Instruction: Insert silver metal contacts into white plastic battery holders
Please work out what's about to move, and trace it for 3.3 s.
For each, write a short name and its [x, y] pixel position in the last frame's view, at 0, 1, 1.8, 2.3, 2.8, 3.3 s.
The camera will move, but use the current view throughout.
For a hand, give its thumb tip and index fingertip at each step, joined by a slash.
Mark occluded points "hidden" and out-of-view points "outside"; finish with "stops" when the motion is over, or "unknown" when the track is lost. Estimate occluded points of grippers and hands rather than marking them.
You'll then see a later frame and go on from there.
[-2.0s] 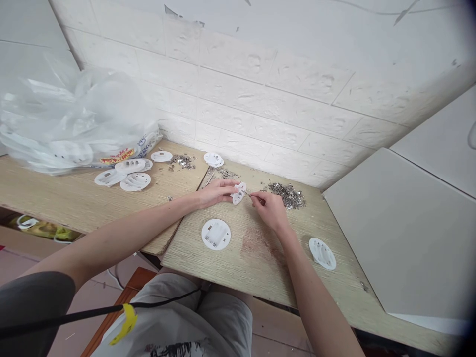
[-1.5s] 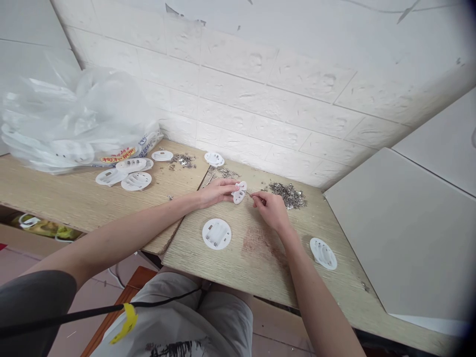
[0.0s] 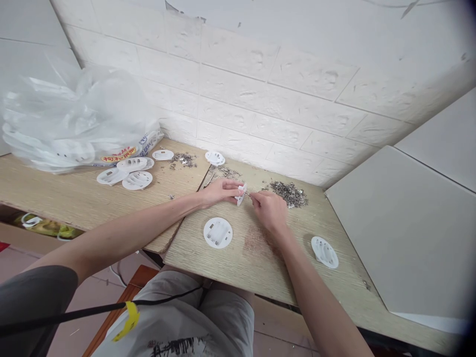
round white plastic battery holder: [242, 194] [241, 188] [240, 192] [230, 199] [224, 209] [225, 208]
left hand: [245, 193]/[247, 187] [238, 191]/[245, 178] [237, 188]/[241, 188] [229, 195]/[226, 197] [224, 205]/[224, 206] [224, 204]/[224, 201]
right hand: [255, 197]/[250, 202] [248, 192]/[248, 187] [246, 195]/[242, 195] [255, 191]/[249, 191] [253, 192]/[247, 191] [247, 195]/[240, 195]

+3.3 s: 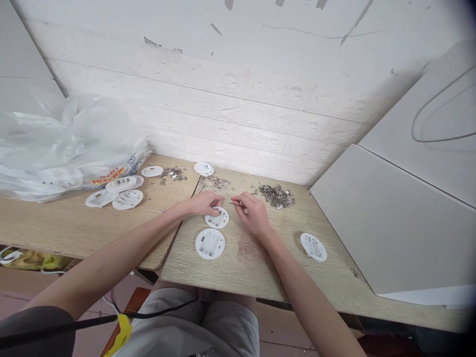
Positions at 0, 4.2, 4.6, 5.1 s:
round white plastic battery holder: [217, 217] [323, 243] stops
round white plastic battery holder: [210, 243] [210, 243] [210, 244] [222, 208]
small thin screwdriver: [238, 204] hidden hidden [261, 185]
left hand: [216, 213]/[216, 210] [147, 200]/[144, 229] [212, 241]/[219, 229] [229, 200]/[227, 202]
right hand: [236, 202]/[230, 203] [269, 211]/[259, 203] [215, 190]/[216, 187] [264, 188]/[258, 187]

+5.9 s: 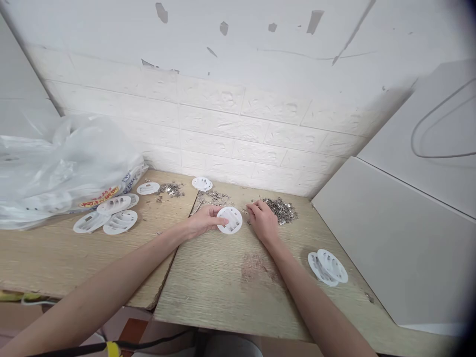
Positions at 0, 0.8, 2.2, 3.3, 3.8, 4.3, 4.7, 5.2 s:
round white plastic battery holder: [229, 220] [224, 221] [224, 229] [232, 234] stops
small thin screwdriver: [250, 210] [238, 214] [237, 227] [247, 217] [242, 221] stops
left hand: [230, 223]/[234, 217] [226, 221]/[228, 212] [219, 228]/[231, 228] [236, 230]/[235, 221] [235, 232]/[234, 224] [237, 230]/[237, 225] [237, 224]/[238, 229] [236, 228]/[238, 231]
right hand: [251, 208]/[247, 208] [232, 213]/[229, 214] [231, 227]/[231, 233] [241, 217]/[239, 220] [235, 222]/[234, 225] [234, 223]/[232, 224] [233, 224]/[235, 223] [232, 226]/[235, 222]

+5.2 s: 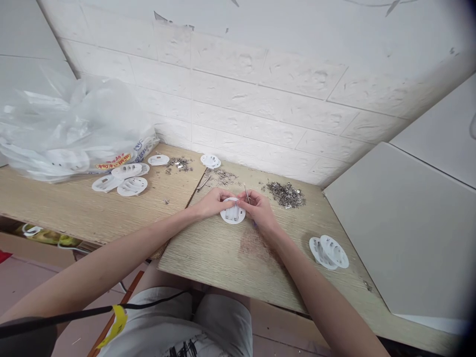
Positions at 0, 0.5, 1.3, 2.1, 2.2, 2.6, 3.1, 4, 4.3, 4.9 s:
round white plastic battery holder: [233, 210] [231, 207] [239, 200] [232, 196] [232, 196] [233, 197] [236, 198] [237, 200] [235, 201] [234, 220]
small thin screwdriver: [248, 198] [246, 199] [252, 202] [250, 201] [250, 201] [250, 203] [258, 193] [247, 203] stops
left hand: [239, 204]/[241, 207] [236, 200]/[238, 198] [238, 192]/[244, 197] [233, 183]/[237, 192] [233, 182]/[237, 192] [236, 183]/[238, 195] [239, 196]/[242, 192] [237, 203]/[236, 203] [237, 202]/[236, 201] [235, 213]/[233, 217]
right hand: [236, 200]/[239, 198] [238, 198]/[238, 197] [242, 199]/[244, 198] [245, 198]/[244, 207] [245, 200]/[245, 207] [244, 201]/[242, 206] [251, 194]/[249, 195] [246, 201]/[242, 204] [244, 199]/[240, 200] [240, 214]/[240, 214]

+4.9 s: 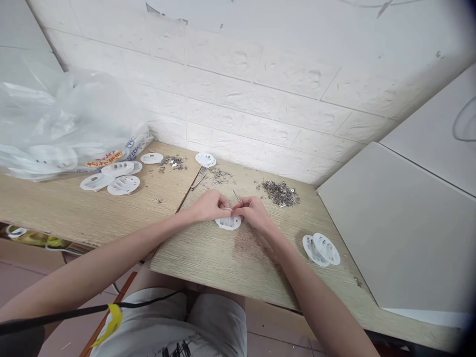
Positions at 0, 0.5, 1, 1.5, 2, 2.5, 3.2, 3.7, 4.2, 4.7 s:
round white plastic battery holder: [228, 219] [227, 221] [229, 215] [228, 213] [228, 219] [228, 221] [226, 222] [227, 219] [225, 201] [222, 203]
small thin screwdriver: [239, 200] [240, 201] [243, 199] [238, 200] [239, 203] [240, 205] [239, 204] [241, 202] [238, 211] [230, 213]
left hand: [229, 212]/[228, 216] [229, 214]/[228, 218] [231, 209]/[230, 210] [230, 208]/[232, 206] [228, 212]/[228, 215] [228, 214]/[221, 218] [227, 214]/[225, 215] [230, 209]/[226, 210] [226, 201]/[227, 200] [222, 202]/[225, 204]
right hand: [235, 213]/[235, 213] [235, 216]/[234, 215] [233, 209]/[234, 206] [233, 208]/[234, 205] [234, 214]/[235, 213] [234, 217]/[232, 217] [233, 217]/[233, 215] [229, 209]/[232, 208] [233, 205]/[230, 208] [225, 209]/[227, 210]

